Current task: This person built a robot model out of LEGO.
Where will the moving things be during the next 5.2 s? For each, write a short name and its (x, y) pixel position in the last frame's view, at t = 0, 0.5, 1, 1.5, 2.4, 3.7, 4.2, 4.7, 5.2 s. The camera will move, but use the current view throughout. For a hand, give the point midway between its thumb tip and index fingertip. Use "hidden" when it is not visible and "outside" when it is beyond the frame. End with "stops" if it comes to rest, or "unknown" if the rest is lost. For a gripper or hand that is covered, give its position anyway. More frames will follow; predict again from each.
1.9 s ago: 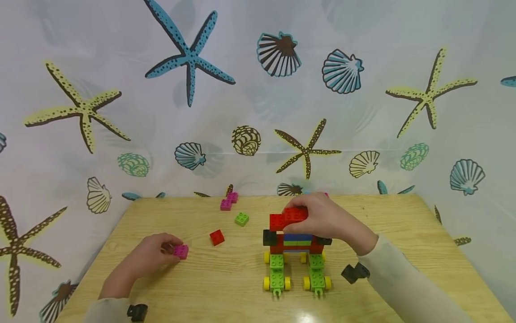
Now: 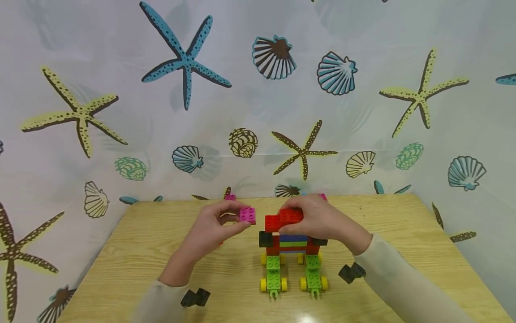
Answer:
pink square LEGO brick: (248, 215) (261, 216) (263, 217) (263, 218) stops
left hand: (236, 211) (250, 211) (252, 213) (252, 214) (236, 214) (214, 199) (215, 204) (215, 206) (219, 201)
right hand: (265, 218) (265, 218) (265, 218) (263, 218) (254, 215) stops

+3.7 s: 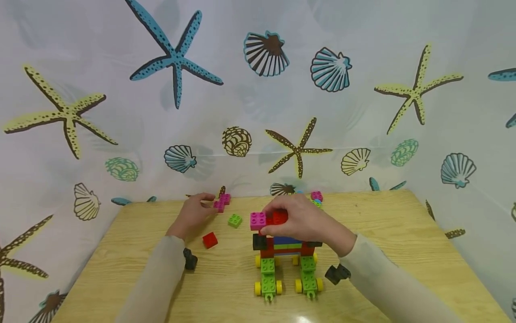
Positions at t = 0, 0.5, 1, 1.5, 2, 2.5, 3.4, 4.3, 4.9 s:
pink square LEGO brick: (218, 205) (221, 209) (220, 212) (225, 206) (235, 205) (247, 213) (249, 215) stops
left hand: (208, 199) (210, 204) (210, 206) (213, 201) (222, 201) (233, 209) (236, 210) stops

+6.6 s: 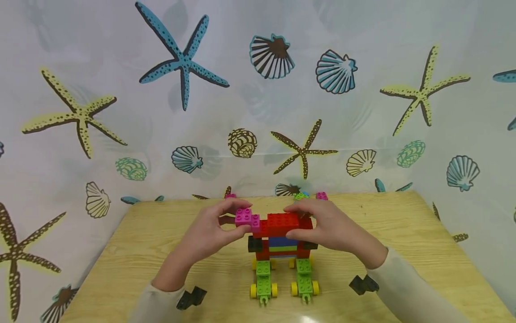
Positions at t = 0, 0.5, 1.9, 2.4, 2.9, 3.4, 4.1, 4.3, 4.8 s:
multicolored LEGO robot on wheels: (283, 254) (277, 253) (247, 256) (231, 259) (231, 259) (231, 261) (232, 260) (238, 258) (246, 254)
pink square LEGO brick: (244, 216) (236, 215) (199, 220) (179, 224) (180, 223) (180, 224) (184, 224) (189, 222) (201, 218)
pink square LEGO brick: (321, 196) (321, 196) (321, 196) (321, 196) (322, 197) (322, 197) (326, 190) (322, 190) (300, 200)
left hand: (239, 212) (246, 208) (250, 223) (235, 226) (235, 226) (235, 228) (237, 228) (241, 225) (250, 221)
right hand: (270, 217) (277, 218) (298, 195) (307, 188) (303, 189) (304, 192) (308, 189) (302, 188) (283, 195)

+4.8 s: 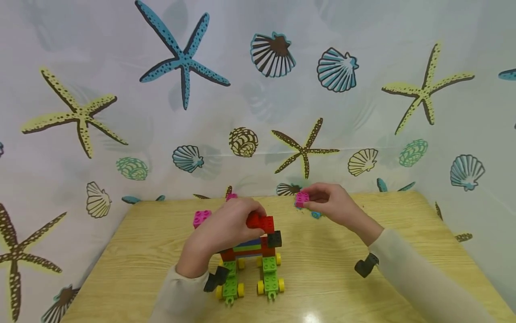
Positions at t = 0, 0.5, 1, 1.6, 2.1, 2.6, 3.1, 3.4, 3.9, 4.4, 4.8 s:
multicolored LEGO robot on wheels: (248, 254) (249, 253) (249, 253) (249, 253) (249, 254) (249, 255) (230, 257) (215, 260) (201, 257) stops
pink square LEGO brick: (202, 218) (204, 217) (204, 217) (204, 217) (204, 217) (204, 218) (182, 224) (163, 228) (145, 228) (145, 230) (143, 233)
pink square LEGO brick: (302, 199) (281, 210) (276, 215) (275, 217) (275, 218) (275, 219) (255, 222) (238, 225) (221, 220) (220, 220) (219, 224)
left hand: (251, 220) (255, 219) (255, 220) (255, 220) (259, 219) (259, 220) (240, 220) (226, 221) (210, 217) stops
right hand: (284, 195) (266, 205) (261, 211) (261, 213) (259, 212) (260, 214) (263, 200) (255, 196) (228, 193) (220, 190) (219, 195)

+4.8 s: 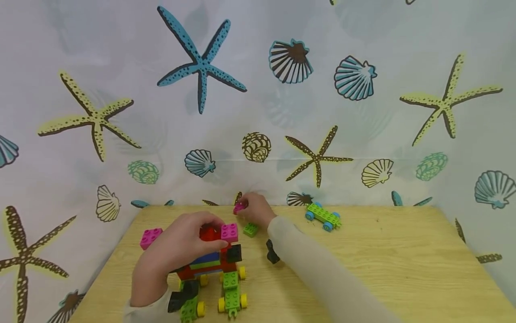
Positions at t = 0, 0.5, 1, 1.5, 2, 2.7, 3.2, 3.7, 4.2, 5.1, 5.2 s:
multicolored LEGO robot on wheels: (206, 270) (205, 264) (209, 261) (232, 265) (256, 270) (257, 264) stops
pink square LEGO brick: (151, 238) (153, 231) (157, 230) (185, 229) (213, 230) (216, 225) (216, 225) (216, 225) (216, 224) (233, 221) (235, 221)
pink square LEGO brick: (229, 232) (228, 228) (232, 225) (259, 228) (287, 235) (288, 232) stops
pink square LEGO brick: (239, 207) (240, 205) (253, 197) (269, 204) (295, 220) (292, 219) (293, 219) (292, 222) stops
left hand: (219, 229) (218, 224) (222, 223) (245, 226) (269, 233) (270, 228) (270, 229) (269, 229) (270, 229) (250, 225) (244, 224)
right hand: (227, 203) (230, 204) (240, 195) (256, 199) (279, 211) (279, 216) (280, 217) (280, 218) (272, 219) stops

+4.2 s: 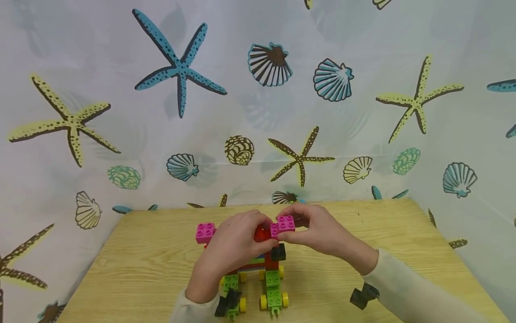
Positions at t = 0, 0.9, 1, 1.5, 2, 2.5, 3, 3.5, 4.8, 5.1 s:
multicolored LEGO robot on wheels: (250, 268) (251, 269) (251, 268) (273, 261) (282, 259) (282, 258) (281, 258) (235, 267) hidden (154, 278)
pink square LEGO brick: hidden hidden hidden (245, 227) (254, 224) (254, 225) (253, 225) (201, 234) hidden (112, 244)
pink square LEGO brick: (206, 231) (223, 226) (225, 226) (234, 223) (243, 220) (243, 221) (242, 221) (189, 228) hidden (95, 241)
pink square LEGO brick: (277, 231) (276, 231) (276, 231) (300, 224) (311, 224) (310, 224) (309, 224) (260, 235) hidden (170, 247)
pink square LEGO brick: (286, 223) (285, 224) (287, 224) (312, 218) (321, 219) (321, 219) (320, 220) (269, 229) hidden (179, 238)
red square LEGO brick: hidden hidden hidden (213, 254) hidden hidden hidden hidden (213, 250) (220, 246)
left hand: (260, 230) (241, 229) (235, 229) (233, 222) (240, 218) (242, 222) (241, 222) (196, 227) unknown
right hand: (262, 221) (262, 224) (263, 223) (284, 218) (297, 218) (298, 218) (295, 219) (269, 222) (205, 241) (210, 237)

